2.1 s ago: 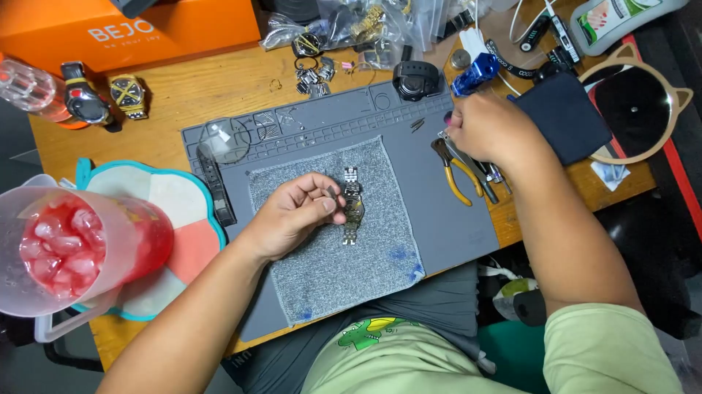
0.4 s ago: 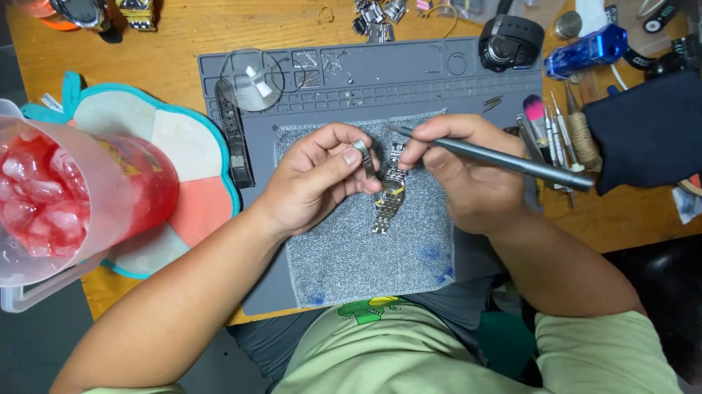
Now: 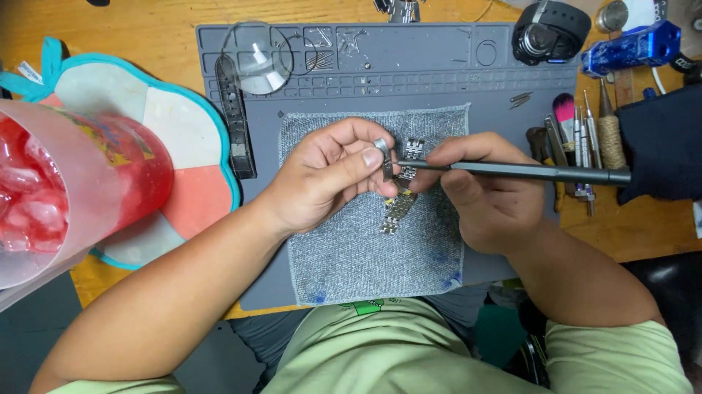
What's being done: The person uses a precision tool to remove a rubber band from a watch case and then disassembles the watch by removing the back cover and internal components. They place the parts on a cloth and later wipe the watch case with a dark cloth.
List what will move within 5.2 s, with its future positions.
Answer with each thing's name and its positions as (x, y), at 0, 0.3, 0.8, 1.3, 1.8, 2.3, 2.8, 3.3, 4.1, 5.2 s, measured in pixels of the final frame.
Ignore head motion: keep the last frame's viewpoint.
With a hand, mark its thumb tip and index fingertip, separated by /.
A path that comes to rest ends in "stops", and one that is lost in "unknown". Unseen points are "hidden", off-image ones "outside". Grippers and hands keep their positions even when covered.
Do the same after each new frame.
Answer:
dark grey pen-shaped precision tool: (513, 170) (513, 167) (519, 155) (514, 132) (519, 123) (511, 179) (498, 188) (447, 213) (431, 224) (426, 231)
silver folding watch clasp: (385, 158) (385, 159) (391, 165) (393, 172) (393, 176) (384, 155) (388, 161) (381, 145) (372, 145) (371, 148)
left hand: (374, 157)/(391, 147) (375, 158)/(391, 147) (383, 166)/(397, 157) (390, 171)/(403, 166) (391, 170)/(401, 169) (380, 151)/(393, 143) (391, 170)/(413, 156) (385, 162)/(409, 152) (375, 163)/(410, 151) (371, 168)/(378, 197)
right hand: (455, 177)/(435, 161) (450, 175)/(431, 158) (445, 170)/(433, 153) (438, 154)/(428, 156) (443, 152)/(431, 154) (432, 179)/(426, 155) (424, 180)/(424, 156) (397, 176)/(404, 170) (381, 188)/(385, 172) (382, 191)/(380, 175)

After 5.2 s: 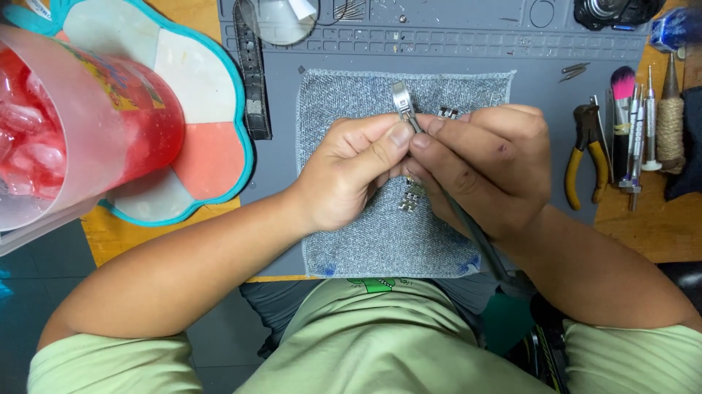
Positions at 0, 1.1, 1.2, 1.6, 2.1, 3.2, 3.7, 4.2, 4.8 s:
dark grey pen-shaped precision tool: (463, 208) (460, 214) (458, 214) (471, 203) (496, 178) (504, 123) (494, 120) (541, 170) (576, 112)
silver folding watch clasp: (406, 111) (402, 118) (400, 117) (405, 117) (427, 148) (451, 89) (447, 92) stops
steel link bracelet half: (448, 113) (448, 113) (448, 113) (448, 113) (448, 113) (448, 113) (448, 113) (448, 113) (462, 129)
left hand: (405, 133)/(408, 168) (405, 147)/(440, 133) (403, 145)/(437, 139) (407, 145)/(426, 163) (432, 156)/(429, 194) (433, 93)/(411, 126) (419, 90)/(375, 79) (454, 203)/(401, 169) (415, 209)/(398, 194)
right hand: (415, 160)/(415, 141) (415, 166)/(417, 154) (416, 167)/(415, 153) (420, 163)/(427, 143) (448, 166)/(454, 144) (485, 96)/(493, 85) (494, 90)/(507, 83) (577, 150)/(561, 148) (455, 158)/(444, 142)

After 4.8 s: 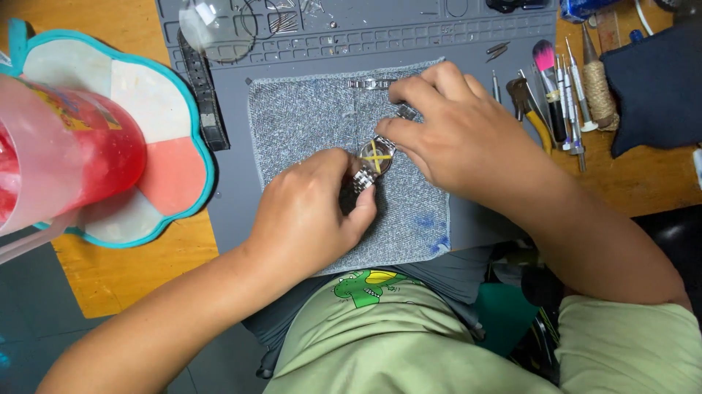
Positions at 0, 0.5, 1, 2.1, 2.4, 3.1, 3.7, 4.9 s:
dark grey pen-shaped precision tool: (495, 85) (495, 85) (495, 85) (495, 85) (495, 85) (495, 85) (525, 138) (466, 116)
silver watch case with yellow rubber band: (376, 156) (365, 160) (360, 162) (404, 209) (413, 202) (366, 198) (356, 176) (329, 176)
steel link bracelet half: (404, 115) (419, 155) (418, 161) (519, 193) (530, 153) (395, 168) (383, 127) (353, 141)
steel link bracelet half: (362, 180) (317, 172) (315, 165) (353, 188) (363, 207) hidden hidden hidden
left hand: (368, 191)/(350, 180) (307, 188)/(292, 177) (286, 168)/(268, 176) (344, 225)/(376, 191) (445, 246)/(436, 219) (381, 224)/(405, 174) (349, 201)/(374, 138) (343, 175)/(352, 164)
right hand: (397, 140)/(386, 127) (437, 166)/(435, 144) (447, 162)/(445, 155) (651, 148)/(511, 190) (689, 105)/(528, 133) (506, 118)/(516, 79) (529, 104)/(517, 92) (400, 143)/(390, 136)

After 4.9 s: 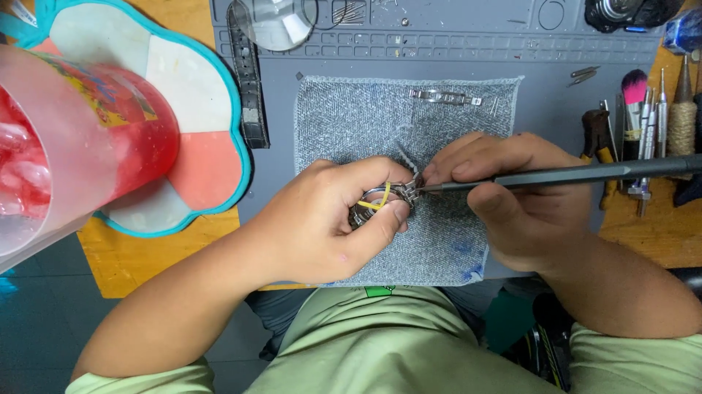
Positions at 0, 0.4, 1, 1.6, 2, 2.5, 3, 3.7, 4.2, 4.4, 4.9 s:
dark grey pen-shaped precision tool: (565, 175) (568, 180) (533, 254) (517, 263) (515, 262) (501, 262) (489, 266) (503, 268) (496, 212) (475, 223) (473, 222)
steel link bracelet half: (409, 164) (415, 165) (417, 158) (406, 165) (406, 163) (404, 162) (400, 146) (402, 147) (407, 164) (408, 198) (410, 198)
left hand: (398, 210)/(409, 197) (407, 210)/(413, 201) (408, 212)/(414, 200) (410, 207)/(414, 202) (409, 205)/(412, 208) (407, 199)/(406, 195) (399, 191)/(396, 186) (401, 196)/(403, 191) (403, 210)/(408, 187) (396, 212)/(406, 204) (392, 219)/(405, 205)
right hand: (477, 192)/(462, 177) (471, 201)/(459, 178) (435, 229)/(447, 203) (429, 237)/(440, 208) (425, 234)/(438, 207) (416, 223)/(432, 202) (415, 215)/(419, 204) (421, 220)/(424, 204) (443, 191)/(439, 170) (419, 211)/(422, 195) (418, 210)/(424, 204)

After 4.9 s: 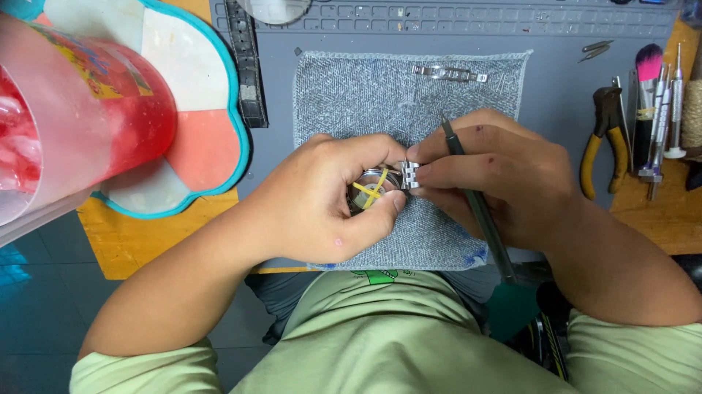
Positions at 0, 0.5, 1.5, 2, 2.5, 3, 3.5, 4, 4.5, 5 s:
dark grey pen-shaped precision tool: (477, 199) (481, 209) (509, 163) (417, 143) (521, 162) (524, 190) (560, 167) (539, 240) (524, 247) (501, 254)
silver watch case with yellow rubber band: (373, 189) (366, 182) (324, 152) (336, 139) (313, 147) (384, 144) (390, 168) (387, 163) stops
steel link bracelet half: (411, 175) (412, 175) (413, 137) (384, 132) (399, 133) stops
steel link bracelet half: hidden hidden hidden hidden hidden (423, 166) (443, 149) (432, 139) (433, 137) (431, 128)
left hand: (393, 198)/(406, 184) (412, 184)/(410, 195) (364, 148)/(352, 161) (351, 136)/(327, 139) (335, 167)/(345, 102) (399, 170)/(385, 130) (423, 183)/(427, 149) (417, 171)/(420, 141) (420, 173)/(423, 137) (414, 163)/(414, 136)
right hand: (420, 189)/(426, 182) (426, 201)/(427, 190) (436, 137)/(449, 115) (427, 129)/(407, 119) (482, 121)/(474, 93) (436, 173)/(476, 142) (510, 149)/(504, 88) (466, 212)/(473, 191) (458, 219)/(469, 197) (445, 214)/(456, 198)

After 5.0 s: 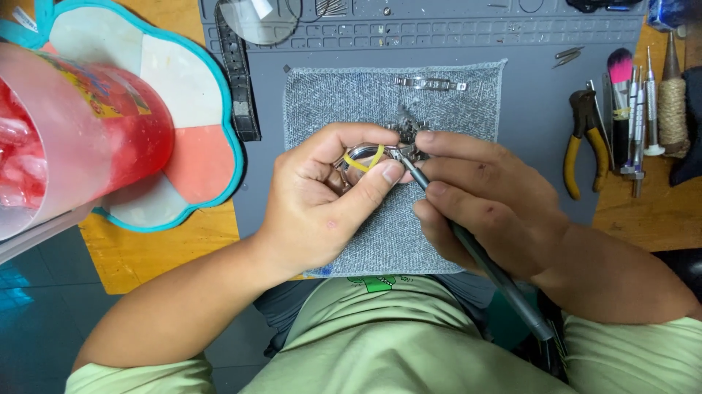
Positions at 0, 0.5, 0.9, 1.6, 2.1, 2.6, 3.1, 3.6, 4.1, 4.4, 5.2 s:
dark grey pen-shaped precision tool: (476, 247) (489, 242) (517, 225) (502, 130) (483, 120) (441, 122) (426, 118) (495, 144) (471, 213) (452, 223) (454, 221)
silver watch case with yellow rubber band: (367, 165) (369, 169) (364, 167) (309, 117) (294, 105) (299, 109) (299, 105) (361, 124) (370, 126) (365, 133) (363, 137)
steel link bracelet half: (408, 131) (420, 132) (419, 146) (390, 124) (378, 108) (366, 112) (368, 111) (410, 106) (410, 106) hidden hidden
left hand: (395, 166)/(393, 140) (396, 167)/(398, 143) (397, 170)/(396, 144) (353, 116)/(341, 101) (337, 101)/(319, 90) (327, 110)/(314, 85) (325, 110)/(312, 78) (368, 139)/(373, 73) (370, 141)/(382, 71) (367, 153)/(383, 85) (369, 155)/(386, 95)
right hand: (424, 212)/(432, 196) (428, 193)/(432, 188) (467, 207)/(459, 181) (431, 115)/(450, 95) (428, 98)/(432, 82) (401, 104)/(404, 89) (407, 93)/(414, 98) (432, 133)/(440, 97) (428, 229)/(431, 175) (408, 223)/(413, 194) (427, 241)/(424, 182)

